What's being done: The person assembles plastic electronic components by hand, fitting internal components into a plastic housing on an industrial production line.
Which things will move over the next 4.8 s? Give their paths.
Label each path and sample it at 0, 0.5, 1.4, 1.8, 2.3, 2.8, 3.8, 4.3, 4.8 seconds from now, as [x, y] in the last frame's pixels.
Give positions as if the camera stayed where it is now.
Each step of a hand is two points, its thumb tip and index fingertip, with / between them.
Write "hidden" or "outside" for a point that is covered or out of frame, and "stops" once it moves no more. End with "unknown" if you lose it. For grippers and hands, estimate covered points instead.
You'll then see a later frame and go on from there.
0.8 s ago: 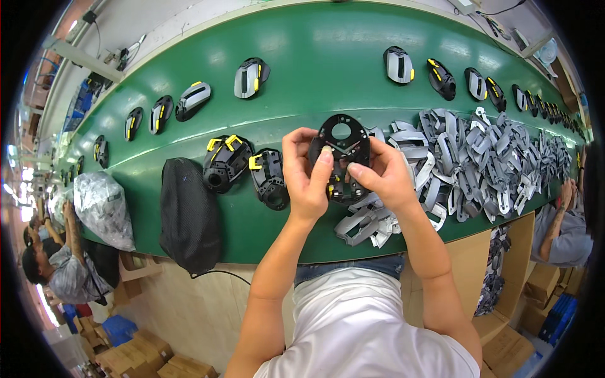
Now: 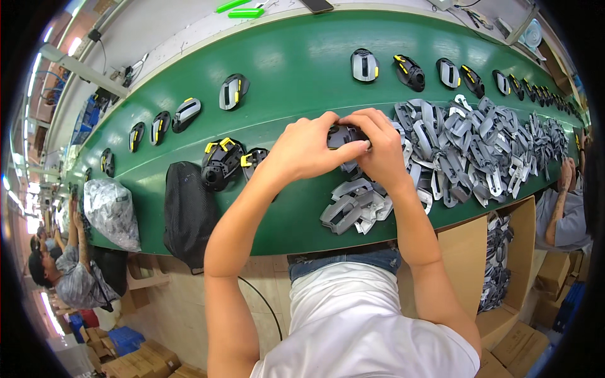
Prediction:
black oval housing with grey cover and yellow tab: [346, 142] [287, 77] [269, 85] stops
grey slotted plastic cover: hidden [346, 141] [333, 144] [329, 138] [331, 152] [327, 153] [335, 157] stops
left hand: [358, 147]/[338, 128] [309, 85]/[284, 69] [330, 136]/[318, 112] [309, 128]/[320, 131] [317, 133]/[324, 144] [320, 134]/[325, 154] [324, 140]/[331, 153] stops
right hand: [353, 140]/[350, 122] [355, 150]/[352, 120] [338, 159]/[345, 118] [335, 146]/[337, 139] [333, 136]/[338, 151] [330, 139]/[338, 152] [340, 137]/[344, 156] [342, 135]/[343, 157] [342, 137]/[347, 160]

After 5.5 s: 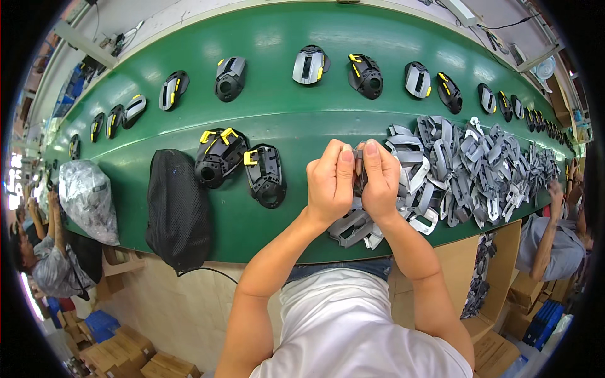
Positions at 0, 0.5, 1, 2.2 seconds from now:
grey slotted plastic cover: [359, 169] [355, 164] [417, 107] [351, 146]
black oval housing with yellow clips: [365, 76] [365, 76] [353, 72] [340, 160]
left hand: [350, 149]/[354, 163] [342, 141]/[348, 150] [363, 66]/[322, 61] [350, 139]/[345, 119]
right hand: [372, 143]/[366, 168] [365, 147]/[361, 158] [422, 113]/[424, 102] [364, 149]/[365, 122]

